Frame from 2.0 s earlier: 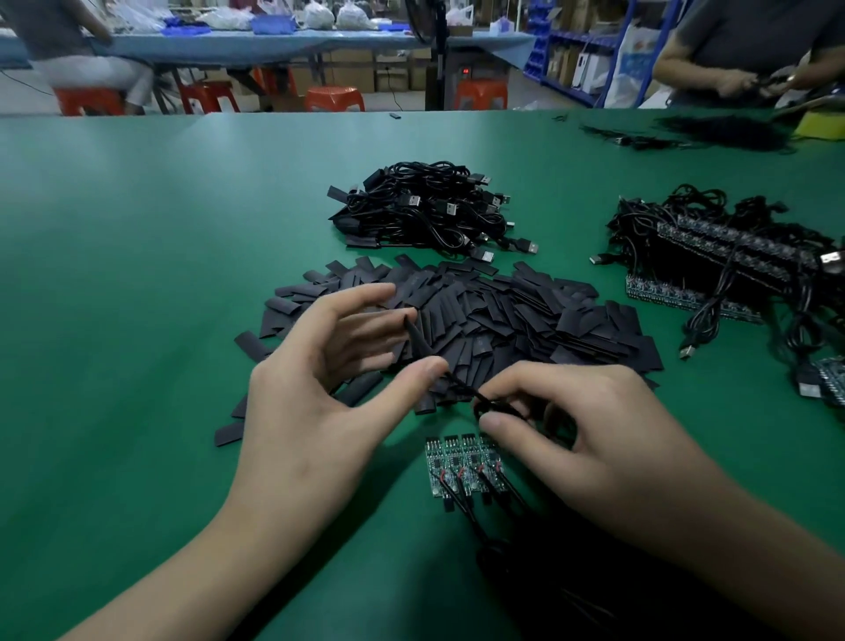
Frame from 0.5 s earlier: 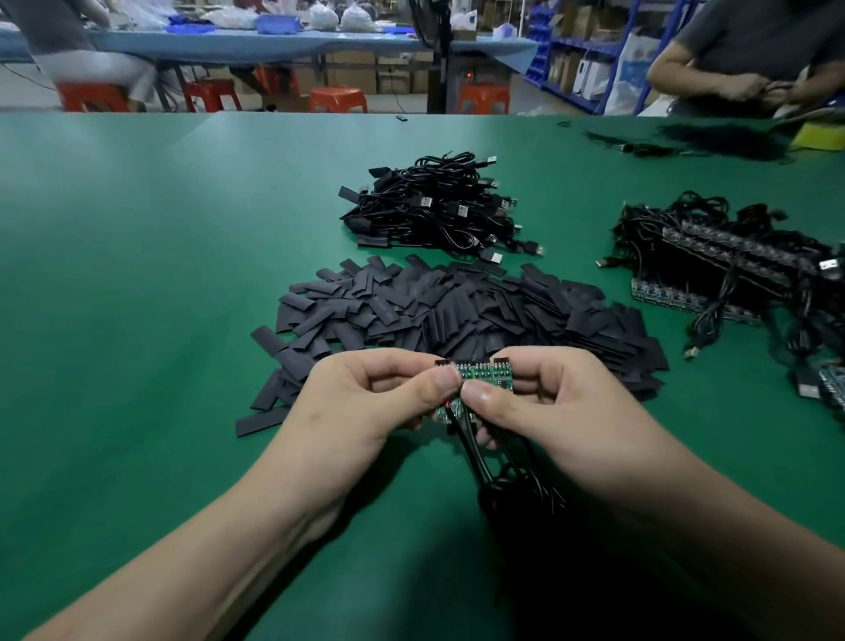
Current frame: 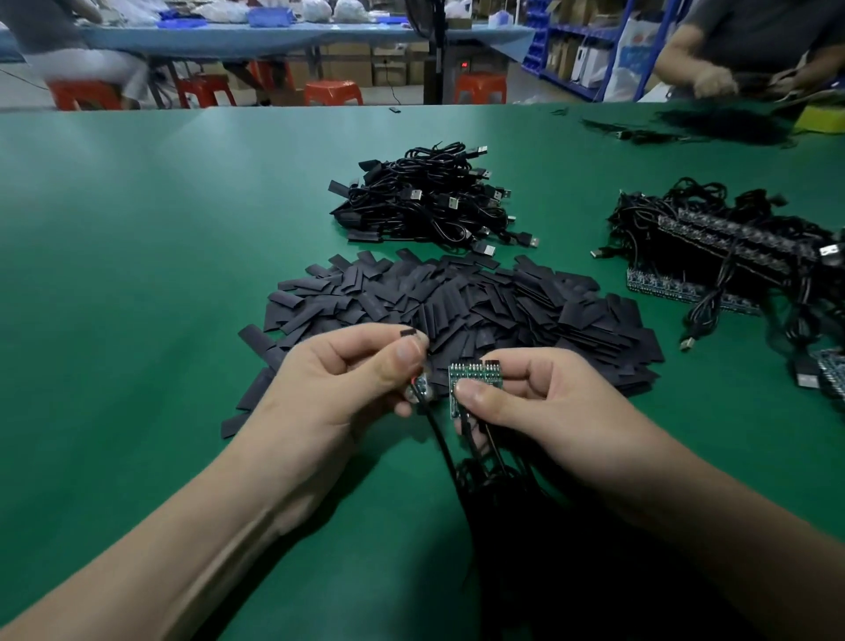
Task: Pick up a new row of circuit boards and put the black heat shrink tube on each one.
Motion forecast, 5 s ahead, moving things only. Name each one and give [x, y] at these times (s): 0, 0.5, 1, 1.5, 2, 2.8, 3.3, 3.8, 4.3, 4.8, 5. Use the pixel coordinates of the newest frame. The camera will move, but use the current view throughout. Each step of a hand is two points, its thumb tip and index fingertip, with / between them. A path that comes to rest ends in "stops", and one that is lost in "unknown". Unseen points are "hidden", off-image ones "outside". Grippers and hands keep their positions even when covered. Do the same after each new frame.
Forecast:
row of green circuit boards with black cables: [477, 379] [470, 413] [460, 460] stops
small circuit board with black USB cable: [417, 375] [444, 348] [472, 333] [481, 318] [475, 335] [465, 395] [468, 428] [474, 428] [475, 421] [476, 432] [477, 432]
small circuit board with black USB cable: [457, 375] [451, 413] [444, 462] stops
black heat shrink tube: hidden hidden hidden [434, 368] [441, 398] [413, 376] [418, 409] [424, 422] [424, 411] [433, 423] [443, 427]
left hand: [439, 357]/[435, 354] [397, 312]/[428, 325] [434, 401]/[445, 382] [427, 379]/[431, 355] [473, 415]/[465, 369] [437, 391]/[443, 361] [444, 429]/[451, 398] [449, 440]/[457, 407] [454, 433]/[454, 399] [464, 443]/[462, 411] [476, 443]/[470, 412]
right hand: [454, 389]/[443, 402] [432, 408]/[428, 430] [493, 365]/[494, 389] [484, 358]/[471, 386] [461, 392]/[456, 414] [484, 414]/[516, 435] [477, 436]/[529, 450] [490, 432]/[530, 462] [494, 430]/[538, 463] [487, 436]/[523, 465] [478, 439]/[507, 472]

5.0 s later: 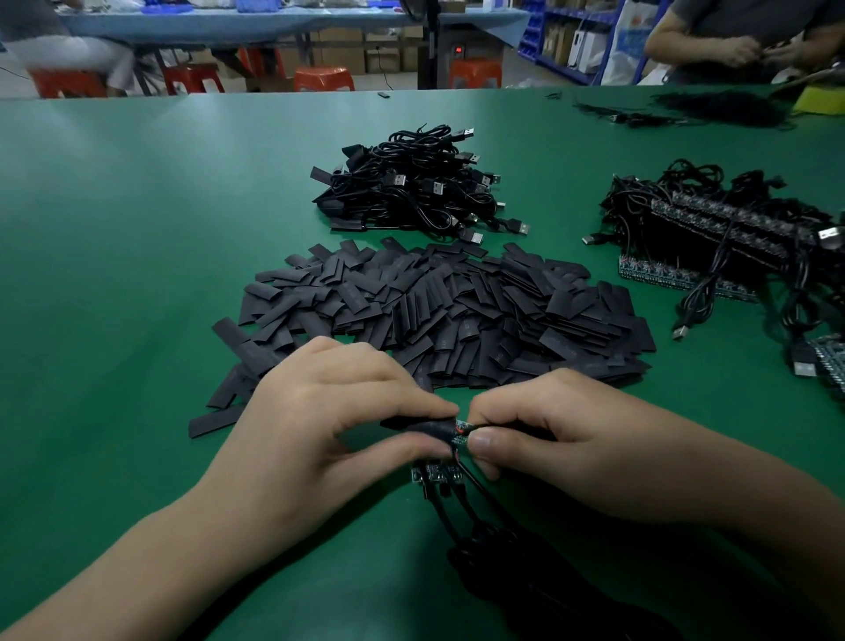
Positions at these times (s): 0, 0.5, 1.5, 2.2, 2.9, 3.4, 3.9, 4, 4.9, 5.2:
row of green circuit boards with black cables: [436, 472] [436, 472] [436, 472] [436, 472] [436, 472] [436, 472] [436, 472] [436, 472] [420, 471] [425, 456]
small circuit board with black USB cable: [459, 428] [452, 383] [448, 378] [459, 350] [440, 372] [438, 375] [440, 375] [441, 372] [488, 210] [384, 107]
small circuit board with black USB cable: [419, 473] [419, 473] [419, 473] [419, 473] [419, 473] [419, 473] [419, 473] [419, 473] [395, 478] [395, 465]
black heat shrink tube: [420, 426] [404, 383] [402, 381] [418, 339] [418, 340] [424, 340] [423, 344] [425, 341] [454, 195] [360, 107]
left hand: [454, 442]/[450, 408] [434, 400]/[433, 367] [431, 390]/[428, 359] [406, 351]/[402, 294] [428, 373]/[408, 301] [433, 376]/[408, 291] [419, 385]/[384, 310] [430, 376]/[402, 292] [460, 424]/[416, 411] [468, 429]/[446, 413]
right hand: [458, 437]/[489, 471] [474, 381]/[470, 381] [476, 375]/[472, 373] [485, 353]/[486, 352] [462, 386]/[454, 373] [447, 393]/[436, 385] [449, 389]/[434, 388] [453, 387]/[435, 390] [493, 225]/[486, 220] [398, 111]/[397, 105]

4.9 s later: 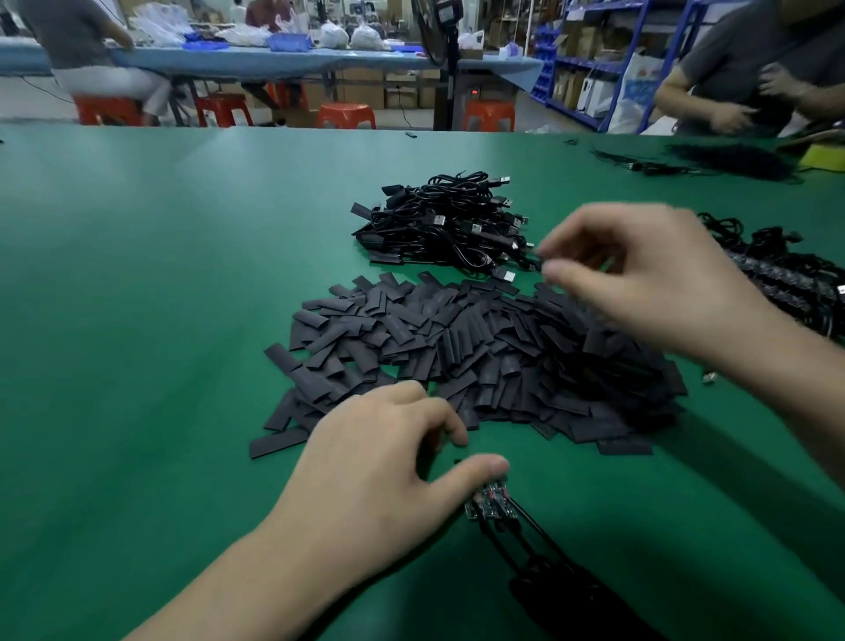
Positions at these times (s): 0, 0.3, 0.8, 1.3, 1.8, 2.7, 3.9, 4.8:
row of green circuit boards with black cables: [488, 500] [494, 487] [476, 423] [486, 402] [488, 407] [475, 468] stops
small circuit board with black USB cable: [533, 256] [429, 155] [436, 187] [436, 187] [436, 187] hidden hidden hidden
small circuit board with black USB cable: [473, 505] [478, 495] [455, 430] [467, 423] [477, 416] [552, 349] [541, 385] [544, 394]
black heat shrink tube: [507, 243] [407, 154] [383, 196] hidden hidden hidden hidden hidden
black heat shrink tube: hidden hidden hidden hidden hidden hidden [501, 397] [487, 382]
left hand: [517, 457]/[464, 441] [524, 462]/[496, 445] [468, 413]/[477, 390] [470, 405]/[478, 365] [481, 395]/[471, 344] [445, 373]/[461, 320] [537, 424]/[511, 370] [501, 399]/[499, 370]
right hand: [540, 271]/[534, 266] [442, 159]/[441, 153] [425, 222]/[425, 239] [477, 413]/[481, 438] [479, 405]/[499, 447] [529, 368]/[545, 409] [534, 383]/[525, 415] [544, 382]/[540, 387]

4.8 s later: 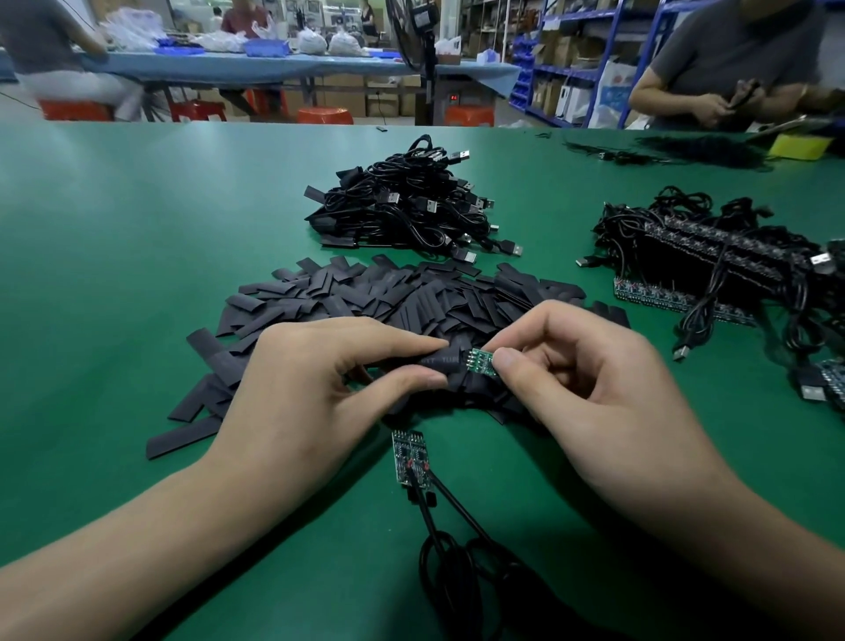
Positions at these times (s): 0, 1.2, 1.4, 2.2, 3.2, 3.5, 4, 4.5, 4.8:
small circuit board with black USB cable: [482, 362] [478, 372] [483, 363] [475, 372] [473, 378] [477, 377] [475, 378] [471, 384] [466, 399]
black heat shrink tube: [429, 359] [421, 360] [424, 356] [434, 366] [427, 372] [430, 370] [430, 370] [427, 377] [422, 387]
left hand: [444, 377]/[444, 346] [446, 378]/[449, 337] [444, 383]/[441, 348] [421, 350]/[456, 344] [447, 385]/[475, 353] [441, 386]/[475, 347] [432, 380]/[472, 345] [454, 391]/[474, 362] [450, 402]/[475, 373]
right hand: [493, 357]/[488, 362] [494, 367]/[482, 369] [499, 360]/[485, 360] [494, 366]/[481, 371] [485, 368]/[477, 378] [487, 367]/[482, 381] [484, 365]/[479, 381] [478, 377]/[482, 385] [472, 391]/[481, 403]

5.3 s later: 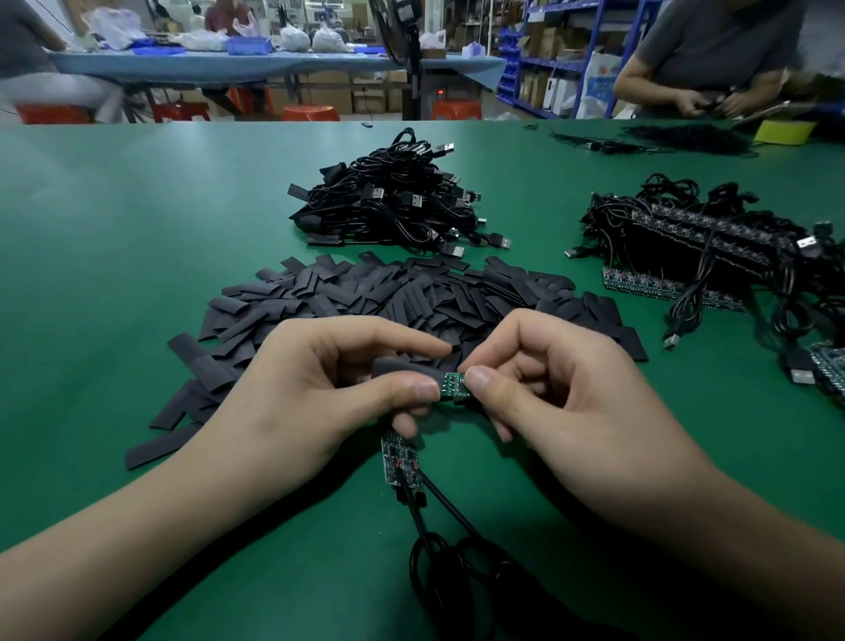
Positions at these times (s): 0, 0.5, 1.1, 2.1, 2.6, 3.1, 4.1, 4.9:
small circuit board with black USB cable: [454, 386] [456, 378] [452, 383] [454, 387] [457, 360] [452, 365] [452, 360] [455, 353]
black heat shrink tube: [407, 370] [407, 371] [405, 369] [414, 381] [399, 359] [408, 367] [412, 359] [427, 338]
left hand: [430, 395]/[450, 348] [434, 397]/[446, 355] [436, 394]/[438, 361] [450, 402]/[440, 375] [433, 373]/[433, 336] [439, 386]/[439, 348] [446, 378]/[440, 340] [423, 349]/[444, 298]
right hand: [464, 374]/[468, 384] [465, 369]/[469, 379] [465, 385]/[464, 385] [459, 388]/[467, 394] [475, 379]/[475, 358] [463, 387]/[467, 371] [472, 369]/[476, 375] [470, 367]/[471, 365]

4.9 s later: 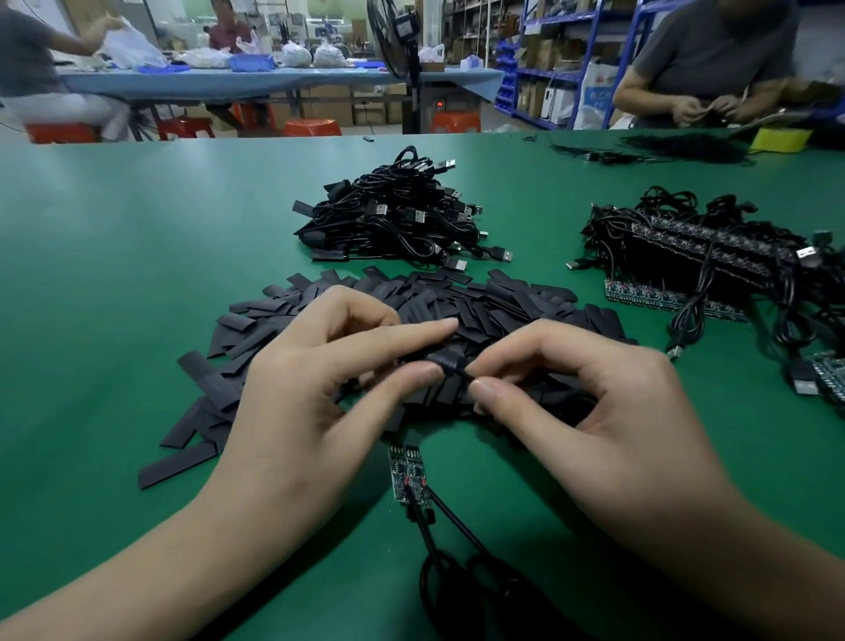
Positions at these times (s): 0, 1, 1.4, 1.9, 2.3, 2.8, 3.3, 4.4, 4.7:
small circuit board with black USB cable: [461, 371] [447, 395] [443, 389] [447, 397] [449, 396] [451, 395] [437, 406] [443, 381] [437, 376]
black heat shrink tube: [433, 357] [433, 353] [430, 352] [435, 372] [438, 371] [439, 370] [429, 386] [430, 348] [413, 332]
left hand: [429, 368]/[449, 318] [451, 394]/[427, 306] [450, 392]/[423, 293] [453, 398]/[432, 344] [451, 396]/[435, 339] [440, 389]/[445, 336] [422, 399]/[437, 365] [445, 385]/[426, 294] [430, 359]/[400, 280]
right hand: [475, 385]/[476, 384] [462, 409]/[444, 408] [458, 412]/[435, 401] [453, 419]/[441, 390] [449, 424]/[440, 391] [463, 417]/[446, 388] [452, 430]/[436, 406] [461, 406]/[448, 386] [444, 443]/[439, 387]

